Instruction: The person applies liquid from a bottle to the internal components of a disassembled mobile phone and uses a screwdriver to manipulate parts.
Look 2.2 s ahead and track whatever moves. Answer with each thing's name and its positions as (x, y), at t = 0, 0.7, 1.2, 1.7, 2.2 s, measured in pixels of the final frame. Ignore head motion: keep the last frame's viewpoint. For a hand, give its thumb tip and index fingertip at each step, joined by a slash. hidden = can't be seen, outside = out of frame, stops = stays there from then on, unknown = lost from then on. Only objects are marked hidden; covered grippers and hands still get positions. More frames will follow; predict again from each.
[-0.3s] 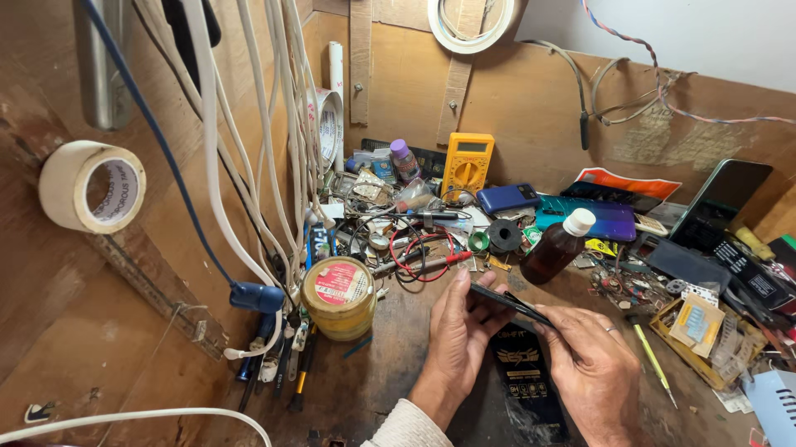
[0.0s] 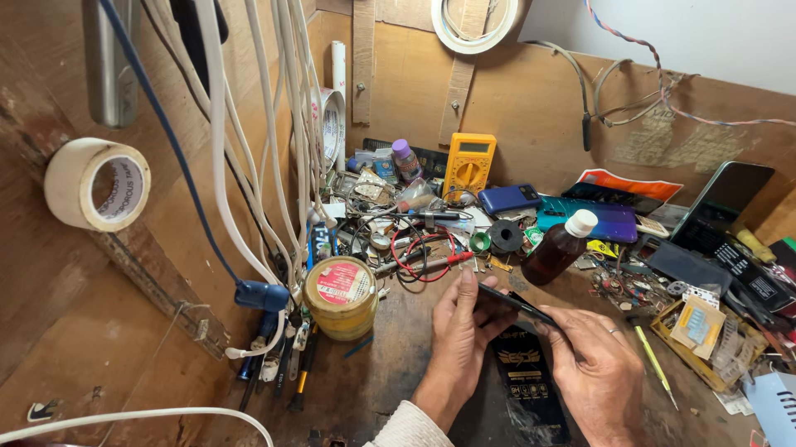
black mobile phone: (525, 309) (513, 310) (506, 309) (513, 311) (519, 312)
left hand: (465, 275)/(490, 280) (455, 270)/(489, 286) (448, 273)/(484, 273) (461, 275)/(477, 257) (466, 275)/(480, 261)
right hand: (549, 326)/(547, 306) (536, 334)/(540, 310) (528, 338)/(532, 314) (535, 339)/(540, 318) (540, 336)/(546, 316)

